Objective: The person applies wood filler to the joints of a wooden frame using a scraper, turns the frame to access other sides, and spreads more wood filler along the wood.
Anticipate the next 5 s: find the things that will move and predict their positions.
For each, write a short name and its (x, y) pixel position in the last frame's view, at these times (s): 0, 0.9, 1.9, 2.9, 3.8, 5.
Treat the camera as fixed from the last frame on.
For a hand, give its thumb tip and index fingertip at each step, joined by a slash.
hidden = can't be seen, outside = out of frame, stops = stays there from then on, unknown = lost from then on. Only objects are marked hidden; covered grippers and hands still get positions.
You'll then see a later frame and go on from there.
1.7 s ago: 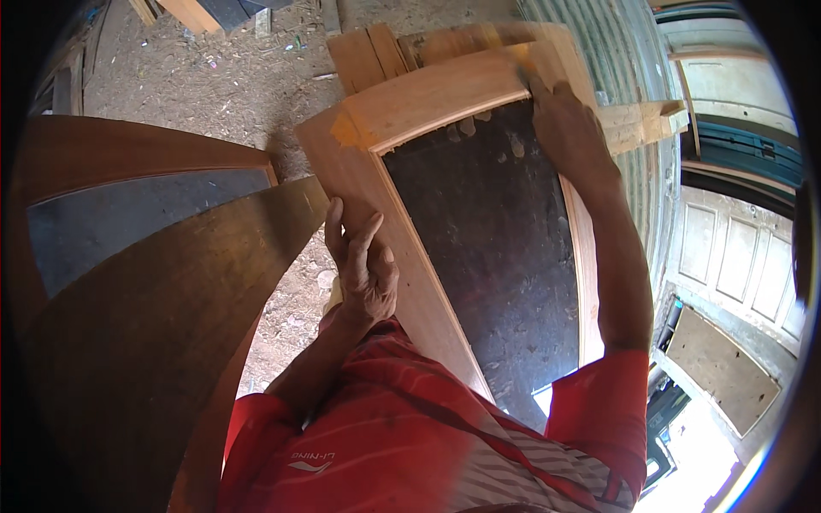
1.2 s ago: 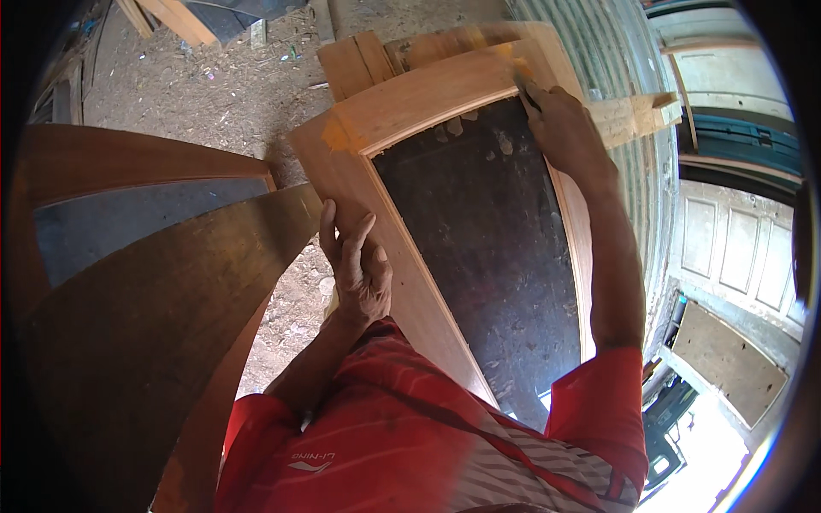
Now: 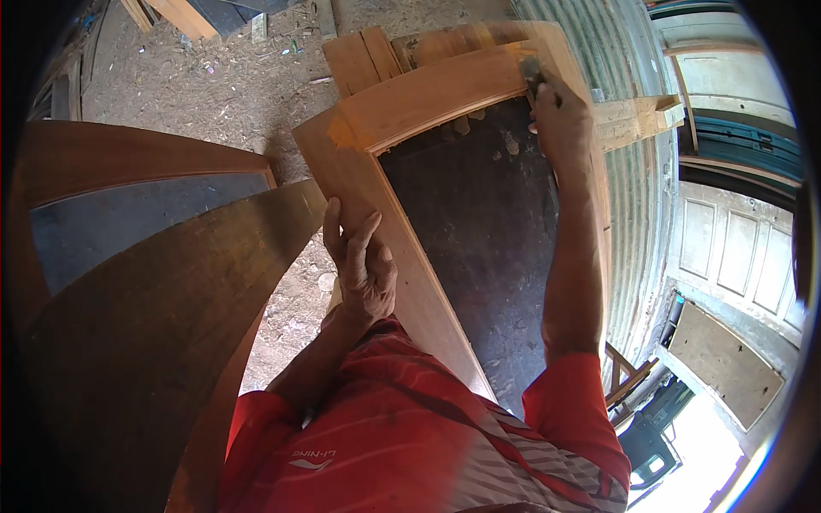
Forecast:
metal putty scraper with wooden handle: (534, 77) (539, 79) (505, 131) (457, 406) (419, 397) (459, 414)
left hand: (387, 250)/(377, 216) (393, 252)/(378, 213) (363, 241)/(374, 210) (377, 235)/(374, 189) (386, 229)/(378, 181) (384, 235)/(362, 174)
right hand: (539, 89)/(540, 73) (549, 89)/(533, 71) (512, 151)/(505, 135) (469, 412)/(449, 404) (406, 401)/(424, 397) (453, 418)/(446, 411)

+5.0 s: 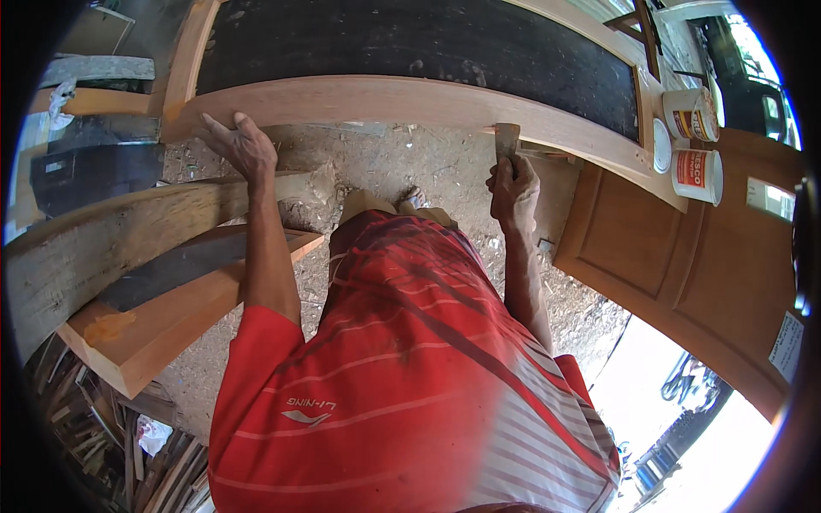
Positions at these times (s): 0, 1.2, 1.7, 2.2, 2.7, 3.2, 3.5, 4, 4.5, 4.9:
metal putty scraper with wooden handle: (507, 151) (282, 101) (276, 115) (293, 149) (528, 192) (624, 188) (617, 170) (630, 166) (626, 167) (622, 165)
left hand: (240, 112)/(206, 114) (346, 223)/(336, 206) (350, 222)/(339, 202) (337, 221)/(330, 203) (468, 139)/(452, 121) (571, 187)/(586, 152) (562, 164)/(584, 125) (553, 154)/(578, 122) stops
right hand: (505, 160)/(496, 165) (299, 112)/(289, 102) (284, 122)/(279, 112) (308, 164)/(307, 155) (528, 212)/(525, 199) (620, 206)/(625, 193) (612, 188)/(617, 171) (624, 182)/(634, 167) (623, 185)/(625, 173) (621, 179)/(618, 176)

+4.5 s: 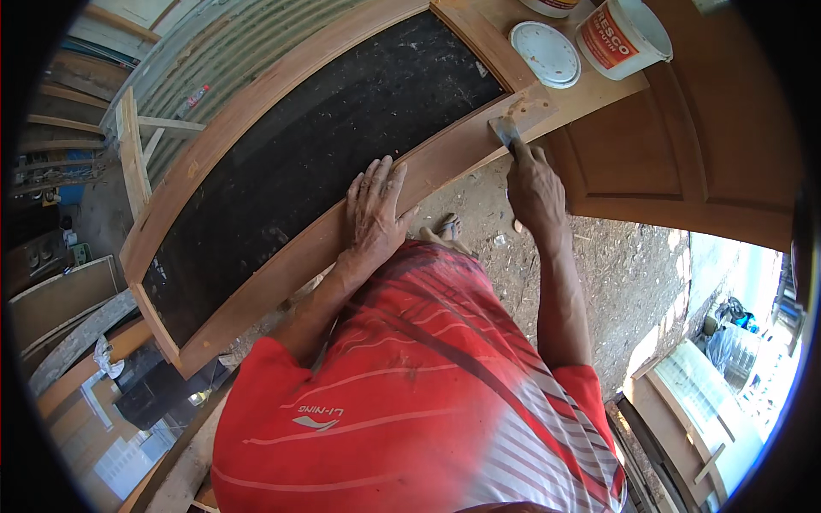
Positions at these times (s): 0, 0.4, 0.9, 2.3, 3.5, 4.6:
metal putty scraper with wooden handle: (511, 137) (504, 140) (504, 137) (548, 116) (532, 132) (558, 109)
right hand: (519, 165)/(516, 143) (512, 159)/(511, 153) (513, 156)/(512, 153) (551, 137)/(550, 134) (535, 152)/(537, 144) (565, 125)/(566, 125)

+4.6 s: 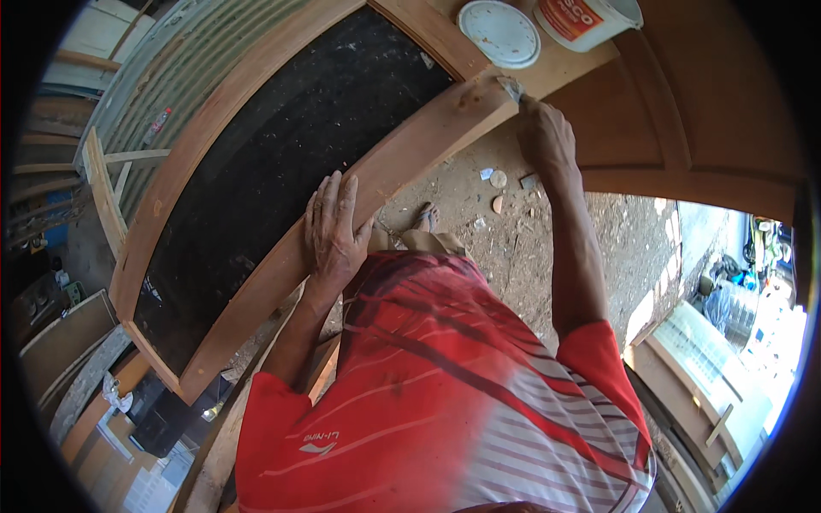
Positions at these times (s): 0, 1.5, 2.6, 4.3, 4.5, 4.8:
metal putty scraper with wooden handle: (516, 94) (493, 149) (510, 106) (527, 95) outside (602, 1)
left hand: (366, 216)/(353, 171) (371, 215)/(348, 172) (367, 216)/(344, 173) (372, 215)/(336, 180) (351, 195)/(315, 176) (340, 161)/(316, 148)
right hand: (524, 111)/(527, 110) (500, 165)/(497, 167) (528, 130)/(519, 110) (555, 108)/(544, 92) (623, 25)/(616, 11) (601, 1)/outside

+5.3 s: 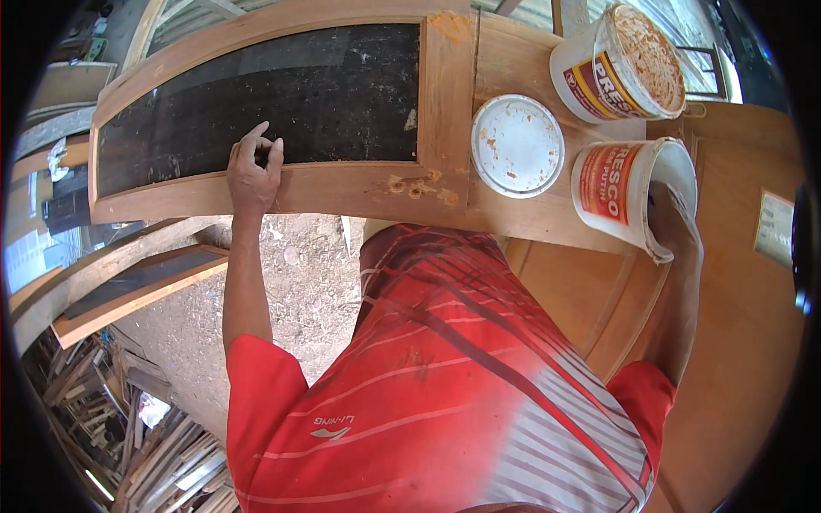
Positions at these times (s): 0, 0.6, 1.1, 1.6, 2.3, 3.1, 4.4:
metal putty scraper with wooden handle: (625, 153) (540, 66) (463, 28) (480, 23) (484, 15) (457, 216) (420, 211)
left hand: (277, 141)/(267, 125) (286, 147)/(276, 133) (293, 151)/(283, 134) (296, 149)/(286, 130) (298, 152)/(291, 135) (297, 145)/(288, 131) (301, 158)/(297, 141)
right hand: (644, 191)/(642, 188) (587, 84)/(557, 64) (479, 31)/(477, 34) (503, 26)/(495, 28) (503, 17)/(507, 20) (462, 246)/(462, 219) (416, 242)/(423, 218)

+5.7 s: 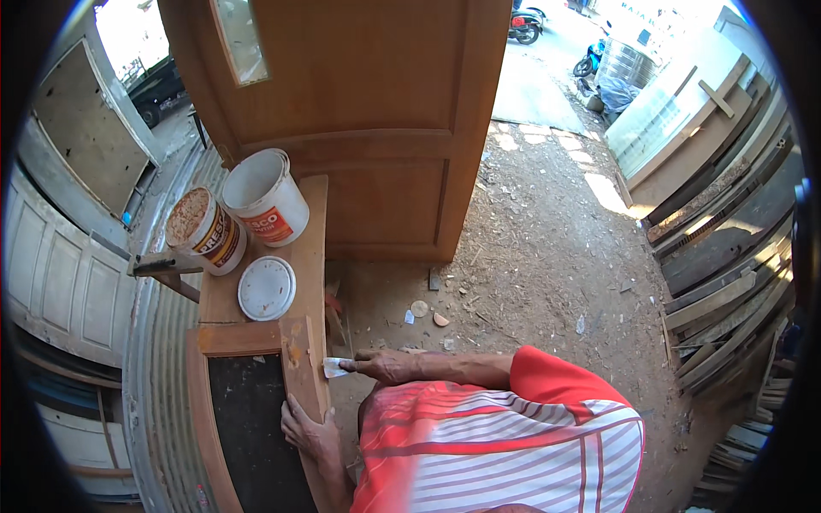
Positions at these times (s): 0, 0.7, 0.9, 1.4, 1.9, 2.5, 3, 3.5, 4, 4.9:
metal putty scraper with wooden handle: (343, 367) (359, 356) (359, 357) (352, 357) (395, 326) (491, 287) (502, 301) (683, 325) (645, 320) (535, 318)
left hand: (329, 415)/(286, 396) (324, 413)/(284, 394) (322, 411)/(284, 392) (323, 412)/(286, 395) (321, 408)/(272, 398) (317, 399)/(275, 399) (314, 401)/(274, 402) (376, 322)/(350, 292) (320, 370)/(278, 362) (302, 408)/(264, 403)
right hand: (366, 377)/(338, 363) (373, 365)/(364, 357) (374, 365)/(365, 359) (365, 365)/(356, 358) (405, 335)/(401, 331) (491, 296)/(487, 299) (504, 308)/(502, 313) (694, 350)/(681, 321) (651, 320)/(638, 322) (532, 326)/(533, 327)

